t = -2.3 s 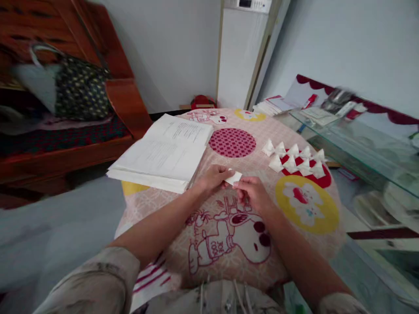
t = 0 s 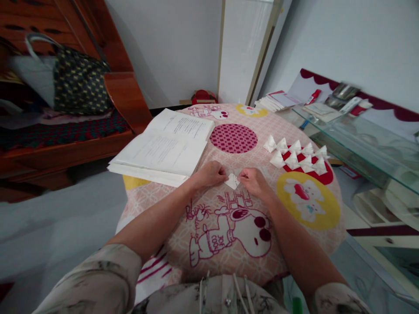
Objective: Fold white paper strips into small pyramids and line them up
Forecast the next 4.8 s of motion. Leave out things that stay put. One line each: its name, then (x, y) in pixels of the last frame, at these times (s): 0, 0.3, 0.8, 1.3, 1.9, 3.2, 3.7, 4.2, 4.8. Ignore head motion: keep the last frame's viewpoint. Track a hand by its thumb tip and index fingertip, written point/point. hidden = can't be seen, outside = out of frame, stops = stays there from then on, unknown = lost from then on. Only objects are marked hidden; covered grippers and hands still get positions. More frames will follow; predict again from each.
small folded white paper: (232, 181) (232, 181) (233, 181) (234, 182) (235, 182) (232, 182) (233, 181) (235, 173) (243, 167)
left hand: (225, 178)/(220, 183) (225, 178)/(220, 182) (224, 178)/(222, 181) (226, 181)/(234, 187) (226, 181)/(234, 187) (224, 175)/(231, 179) (231, 182)/(232, 175) (238, 172)/(225, 179) (237, 167)/(232, 171)
right hand: (239, 178)/(240, 183) (238, 178)/(239, 182) (238, 178)/(239, 181) (242, 176)/(241, 178) (241, 178)/(241, 179) (232, 179)/(234, 178) (236, 182)/(237, 178) (238, 173)/(242, 181) (246, 165)/(248, 173)

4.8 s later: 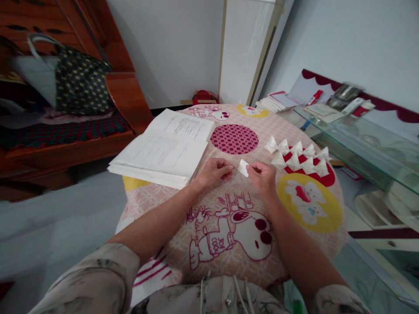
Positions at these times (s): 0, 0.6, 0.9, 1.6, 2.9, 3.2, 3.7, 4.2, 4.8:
small folded white paper: (244, 168) (232, 171) (232, 177) (232, 186) (231, 183) (231, 182) (231, 182) (231, 182) (234, 182)
left hand: (237, 168)/(233, 172) (234, 168)/(229, 174) (233, 172)/(230, 179) (227, 183)/(231, 186) (224, 187)/(223, 188) (225, 185)/(223, 188) (225, 182)/(222, 187) (224, 182)/(220, 187) (229, 187)/(230, 192)
right hand: (247, 166)/(249, 175) (239, 173)/(234, 175) (241, 178)/(232, 173) (239, 188)/(238, 192) (239, 187)/(240, 190) (238, 185)/(239, 190) (238, 184)/(239, 187) stops

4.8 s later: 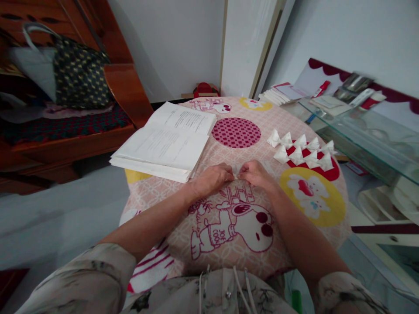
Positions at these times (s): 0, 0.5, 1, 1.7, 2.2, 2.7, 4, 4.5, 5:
small folded white paper: (236, 176) (236, 176) (232, 175) (235, 173) (236, 170) stops
left hand: (230, 181)/(231, 186) (230, 181)/(231, 186) (228, 178)/(235, 174) (233, 177)/(234, 168) (235, 171)/(230, 177) (233, 176)/(233, 181) (240, 177)/(231, 178) (239, 177)/(236, 179) (236, 174)/(229, 177)
right hand: (240, 177)/(240, 179) (239, 179)/(239, 178) (237, 178)/(238, 177) (235, 175)/(244, 182) (235, 171)/(241, 180) (238, 171)/(242, 179) (234, 171)/(242, 181) (240, 169)/(242, 176) (237, 172)/(243, 180)

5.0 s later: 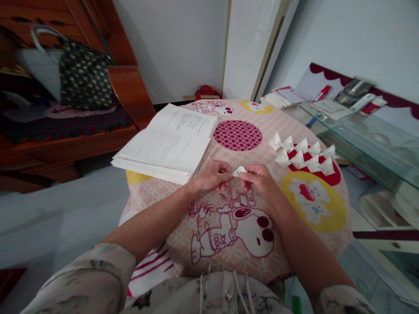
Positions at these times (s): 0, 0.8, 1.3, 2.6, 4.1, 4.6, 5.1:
left hand: (237, 177)/(230, 180) (239, 171)/(233, 178) (239, 170)/(229, 178) (239, 168)/(234, 173) (235, 171)/(232, 162) (238, 174)/(238, 170) (238, 174)/(234, 167)
right hand: (238, 175)/(244, 183) (239, 173)/(240, 181) (240, 171)/(240, 181) (239, 175)/(242, 181) (243, 172)/(243, 164) (239, 178)/(238, 164) (239, 173)/(239, 167)

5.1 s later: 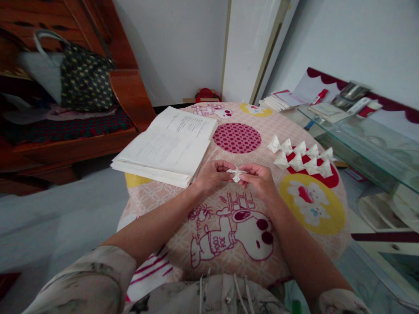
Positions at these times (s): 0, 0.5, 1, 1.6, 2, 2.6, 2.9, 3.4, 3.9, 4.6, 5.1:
left hand: (237, 177)/(233, 169) (229, 183)/(233, 175) (233, 178)/(235, 178) (224, 175)/(231, 175) (222, 176)/(230, 175) (226, 176)/(230, 177) (224, 174)/(230, 175) (225, 178)/(228, 176) (218, 175)/(226, 177) (228, 180)/(226, 184) (230, 176)/(226, 183)
right hand: (238, 175)/(238, 170) (238, 184)/(237, 178) (239, 179)/(239, 181) (246, 181)/(244, 181) (251, 180)/(247, 182) (250, 181)/(241, 181) (251, 181)/(240, 181) (251, 181)/(242, 183) (252, 182)/(244, 183) (251, 184)/(247, 188) (242, 178)/(245, 186)

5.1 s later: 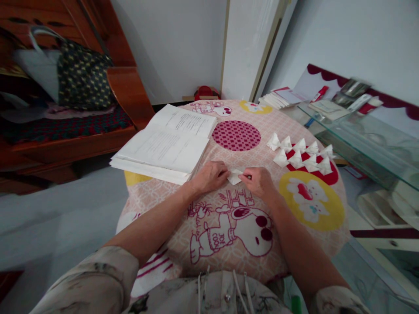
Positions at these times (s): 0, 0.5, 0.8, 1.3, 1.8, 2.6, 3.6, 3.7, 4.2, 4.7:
small folded white paper: (234, 177) (235, 177) (235, 177) (235, 176) (234, 175) (235, 176) (234, 172) (235, 171) (254, 157) (262, 157)
left hand: (229, 174)/(225, 181) (225, 176)/(231, 174) (226, 176)/(231, 174) (230, 177)/(233, 171) (227, 168)/(230, 167) (226, 166)/(227, 170) (226, 158)/(225, 168) (226, 158)/(225, 167) (226, 158)/(225, 168) (228, 171)/(229, 171)
right hand: (241, 176)/(245, 184) (241, 176)/(240, 178) (239, 176)/(239, 177) (237, 176)/(238, 176) (239, 176)/(239, 170) (245, 173)/(245, 174) (247, 178)/(245, 179) (247, 177)/(245, 178) (262, 164)/(259, 164) (269, 163)/(265, 162)

